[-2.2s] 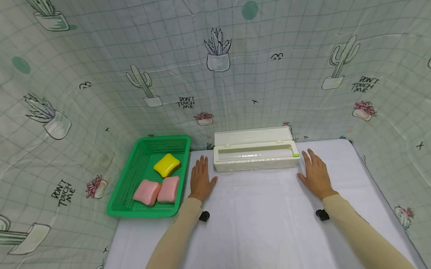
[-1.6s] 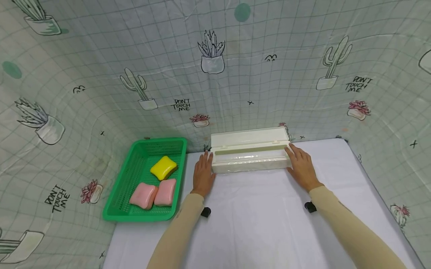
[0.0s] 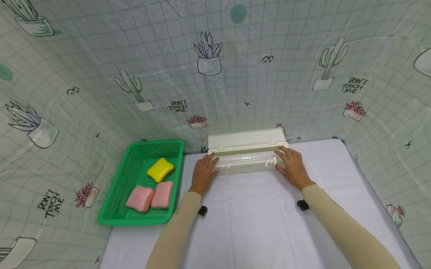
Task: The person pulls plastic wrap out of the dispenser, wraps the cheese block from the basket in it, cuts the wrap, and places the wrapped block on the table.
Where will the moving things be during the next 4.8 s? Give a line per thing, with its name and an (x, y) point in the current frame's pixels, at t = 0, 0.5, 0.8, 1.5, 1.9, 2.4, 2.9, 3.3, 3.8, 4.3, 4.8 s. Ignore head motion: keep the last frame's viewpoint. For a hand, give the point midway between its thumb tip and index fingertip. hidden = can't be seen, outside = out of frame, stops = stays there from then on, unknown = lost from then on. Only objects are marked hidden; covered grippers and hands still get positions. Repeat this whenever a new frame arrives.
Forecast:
right hand: (276, 158) (277, 160) (278, 160) (278, 158) (279, 159) (280, 159) (281, 159) (273, 157) (282, 156) (284, 154) (287, 150)

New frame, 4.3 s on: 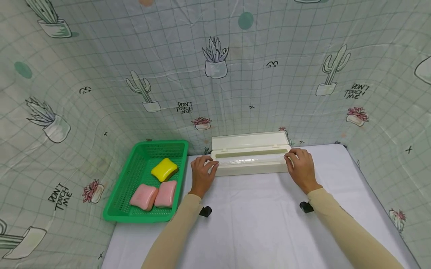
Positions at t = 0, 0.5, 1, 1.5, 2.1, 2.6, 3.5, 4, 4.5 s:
clear plastic wrap sheet: (251, 160) (252, 158) (252, 156) (252, 154) (252, 150) (252, 148) (252, 144) (252, 142) (252, 139)
left hand: (220, 162) (219, 159) (216, 157) (215, 152) (213, 146) (212, 141) (210, 133) (208, 128) (207, 125)
right hand: (287, 156) (290, 152) (290, 148) (292, 144) (294, 137) (295, 132) (296, 123) (296, 117) (297, 111)

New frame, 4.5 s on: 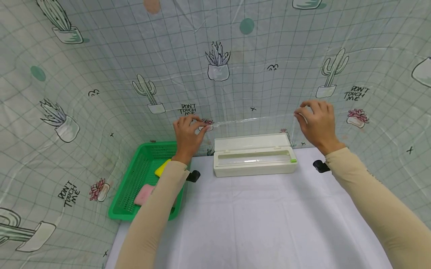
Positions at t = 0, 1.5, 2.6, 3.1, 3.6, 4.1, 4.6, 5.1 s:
clear plastic wrap sheet: (253, 140) (252, 133) (253, 129) (253, 127) (253, 126) (254, 140) (257, 181) (260, 203)
left hand: (209, 126) (204, 112) (203, 103) (202, 100) (201, 98) (202, 131) (213, 202) (216, 243)
right hand: (297, 113) (300, 97) (302, 88) (303, 85) (305, 84) (313, 117) (309, 199) (305, 248)

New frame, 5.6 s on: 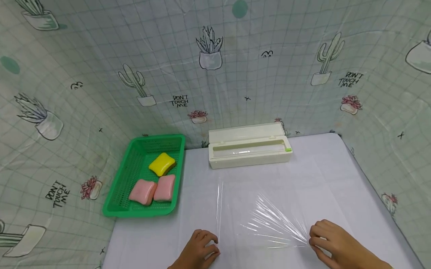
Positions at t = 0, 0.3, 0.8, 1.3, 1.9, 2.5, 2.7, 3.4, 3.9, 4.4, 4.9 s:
left hand: (220, 252) (221, 253) (221, 254) (223, 257) (223, 260) (226, 266) (224, 267) (211, 231) (183, 192) (171, 184) (170, 185)

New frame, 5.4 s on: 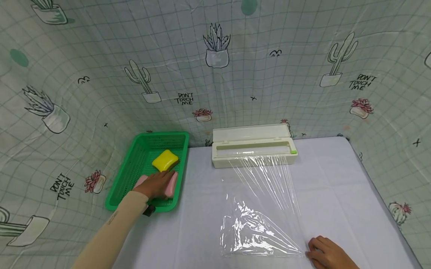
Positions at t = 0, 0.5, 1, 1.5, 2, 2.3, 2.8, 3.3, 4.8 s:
pink cheese block: (169, 185) (169, 185) (168, 185) (168, 185) (169, 185) (168, 181) (169, 172) (184, 171) (243, 205)
left hand: (174, 183) (174, 183) (172, 181) (170, 182) (172, 183) (168, 178) (171, 169) (187, 169) (247, 202)

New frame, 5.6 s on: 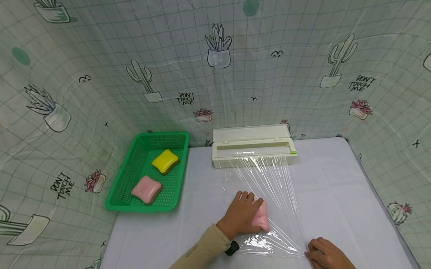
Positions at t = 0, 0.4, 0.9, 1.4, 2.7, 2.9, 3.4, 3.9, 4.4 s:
clear plastic wrap sheet: (260, 205) (260, 205) (260, 205) (260, 205) (260, 201) (260, 199) stops
pink cheese block: (257, 215) (262, 221) (263, 222) (264, 222) (261, 220) stops
left hand: (263, 213) (267, 217) (269, 217) (268, 218) (227, 240) (228, 233) (228, 221) (228, 222) (246, 226)
right hand: (307, 255) (307, 255) (307, 255) (307, 255) (307, 252) (308, 242) (303, 225) (300, 225) (284, 228)

